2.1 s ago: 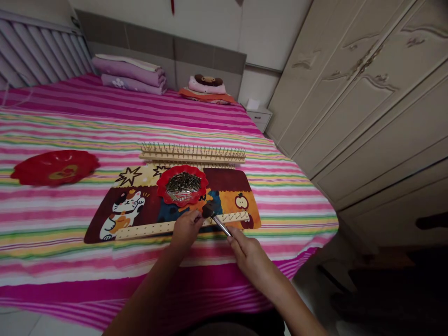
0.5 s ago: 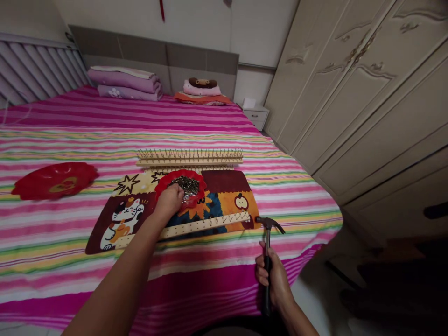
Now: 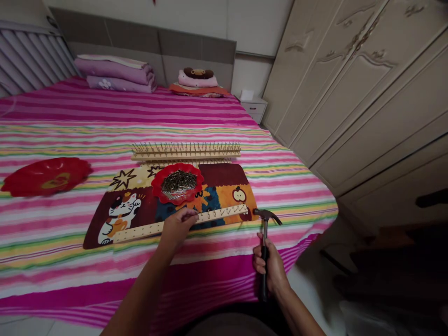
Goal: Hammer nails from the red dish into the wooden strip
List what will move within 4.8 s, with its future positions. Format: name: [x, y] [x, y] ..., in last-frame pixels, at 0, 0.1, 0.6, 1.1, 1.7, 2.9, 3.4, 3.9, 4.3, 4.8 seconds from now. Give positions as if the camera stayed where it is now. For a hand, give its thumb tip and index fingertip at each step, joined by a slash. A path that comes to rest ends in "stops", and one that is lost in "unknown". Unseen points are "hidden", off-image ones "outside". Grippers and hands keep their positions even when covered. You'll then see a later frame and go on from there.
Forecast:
claw hammer with black grip: [264, 246] [264, 246] [264, 246] [228, 235] [253, 232] [265, 246] [265, 247] [266, 246] [222, 228] [261, 232]
small metal nail: hidden hidden hidden hidden hidden [182, 195] [193, 211] [195, 214] stops
left hand: [199, 217]/[197, 216] [200, 216]/[199, 215] [200, 218]/[201, 218] [200, 219]/[202, 220] [200, 220]/[202, 221] [181, 199]/[180, 197] [193, 212]/[194, 212] [194, 215]/[196, 216] stops
right hand: [264, 236]/[258, 234] [264, 236]/[258, 234] [264, 237]/[259, 234] [234, 244]/[225, 234] [253, 233]/[248, 226] [265, 238]/[259, 234] [265, 238]/[260, 234] [266, 238]/[261, 233] [226, 233]/[217, 223] [259, 231]/[254, 223]

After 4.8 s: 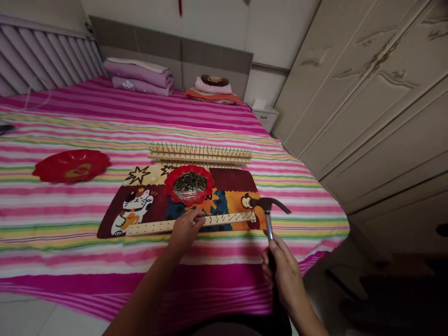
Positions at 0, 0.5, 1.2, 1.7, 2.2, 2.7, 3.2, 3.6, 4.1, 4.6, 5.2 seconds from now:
claw hammer with black grip: [271, 241] [273, 259] [273, 259] [273, 260] [273, 260] [274, 261] [274, 260] [273, 260] [275, 262] [232, 239] [278, 248]
small metal nail: hidden hidden hidden [191, 189] [182, 213] [177, 221] [199, 219] [203, 217] stops
left hand: [203, 218]/[204, 216] [188, 190]/[187, 193] [188, 190]/[188, 192] [193, 191]/[190, 187] [183, 215]/[183, 213] [177, 224]/[175, 229] [202, 221]/[197, 220] [205, 218]/[203, 220] [205, 223]/[205, 222] [204, 224]/[205, 224] [200, 221]/[202, 219]
right hand: [269, 239]/[264, 231] [274, 250]/[268, 244] [273, 250]/[268, 244] [273, 250]/[268, 245] [273, 250]/[268, 245] [273, 251]/[269, 245] [274, 251]/[269, 247] [274, 251]/[269, 247] [277, 251]/[270, 247] [237, 247]/[227, 234] [277, 240]/[271, 235]

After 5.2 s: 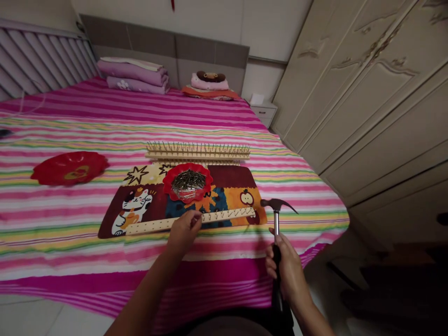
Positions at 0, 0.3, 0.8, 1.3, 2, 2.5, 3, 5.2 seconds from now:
claw hammer with black grip: [277, 243] [271, 252] [271, 252] [271, 251] [271, 251] [272, 252] [271, 252] [275, 259]
small metal nail: hidden hidden hidden hidden [187, 184] [195, 213] [197, 215] hidden
left hand: [199, 219]/[201, 217] [187, 193]/[187, 194] [189, 194]/[189, 195] [188, 184]/[189, 185] [187, 186]/[189, 187] [196, 215]/[194, 215] [196, 216]/[196, 217] [186, 189]/[183, 192]
right hand: [276, 235]/[270, 231] [272, 242]/[266, 238] [271, 242]/[266, 236] [272, 241]/[266, 238] [270, 242]/[265, 237] [270, 242]/[265, 237] [272, 242]/[266, 238] [274, 248]/[268, 244]

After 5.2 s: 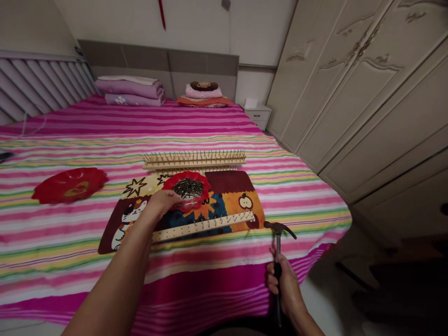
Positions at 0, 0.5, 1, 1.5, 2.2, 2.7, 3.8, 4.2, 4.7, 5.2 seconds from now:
claw hammer with black grip: [278, 263] [278, 264] [278, 264] [278, 264] [264, 247] [217, 248] [279, 263] [278, 263] [278, 263] [257, 244]
small metal nail: [181, 199] [190, 224] [195, 226] [196, 227] [196, 228] [194, 230] hidden hidden hidden hidden
small metal nail: hidden hidden hidden hidden hidden hidden [189, 198] [182, 221] [187, 226] [188, 227]
left hand: [184, 198]/[181, 201] [192, 224]/[188, 224] [196, 227]/[195, 228] [196, 229]/[196, 231] [195, 230]/[197, 232] [193, 231]/[196, 235] [187, 199]/[188, 201] [184, 222]/[180, 222] [187, 225]/[186, 226] [187, 228]/[187, 228]
right hand: [275, 252]/[270, 249] [275, 253]/[271, 248] [276, 252]/[270, 248] [277, 252]/[270, 249] [262, 249]/[254, 241] [221, 253]/[213, 246] [276, 251]/[271, 246] [275, 251]/[271, 247] [275, 251]/[271, 246] [257, 248]/[248, 240]

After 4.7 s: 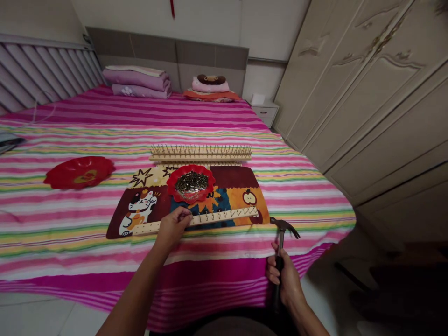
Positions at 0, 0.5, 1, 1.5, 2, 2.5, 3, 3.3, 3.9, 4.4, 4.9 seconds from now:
claw hammer with black grip: [279, 258] [261, 237] [214, 232] [281, 255] [278, 258] [279, 259] [279, 260] [278, 260] [279, 261] [245, 242] [215, 241]
small metal nail: hidden hidden hidden hidden hidden hidden hidden [183, 212] [192, 219] stops
left hand: [192, 216]/[190, 217] [191, 218]/[191, 219] [191, 219]/[192, 220] [182, 208]/[184, 206] [179, 190]/[176, 191] [186, 192]/[180, 190] unknown
right hand: [277, 246]/[272, 241] [261, 241]/[252, 234] [218, 236]/[209, 229] [279, 246]/[273, 244] [278, 248]/[272, 245] [276, 250]/[272, 244] [278, 248]/[272, 244] [277, 248]/[271, 245] [276, 249]/[271, 245] [248, 246]/[239, 238] [218, 244]/[209, 236]

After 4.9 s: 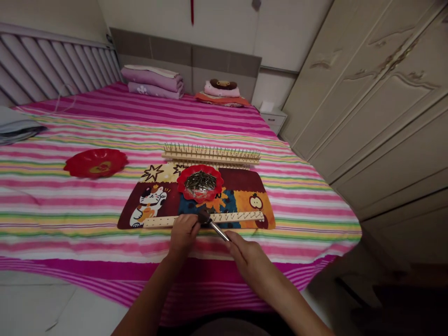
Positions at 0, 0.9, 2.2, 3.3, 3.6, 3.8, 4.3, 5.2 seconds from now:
claw hammer with black grip: [225, 238] [285, 261] [285, 262] [227, 233] [215, 228] [234, 230] [284, 262] [282, 261]
left hand: [199, 220]/[201, 223] [194, 189]/[191, 190] [195, 212]/[193, 209] [194, 216]/[195, 220] [193, 216]/[194, 221] [193, 216]/[195, 220] [189, 208]/[190, 205] [196, 186]/[196, 188]
right hand: [229, 242]/[219, 233] [285, 248]/[278, 247] [284, 249]/[278, 247] [232, 239]/[223, 228] [219, 232]/[209, 221] [238, 236]/[232, 223] [281, 251]/[278, 251] [283, 250]/[277, 247]

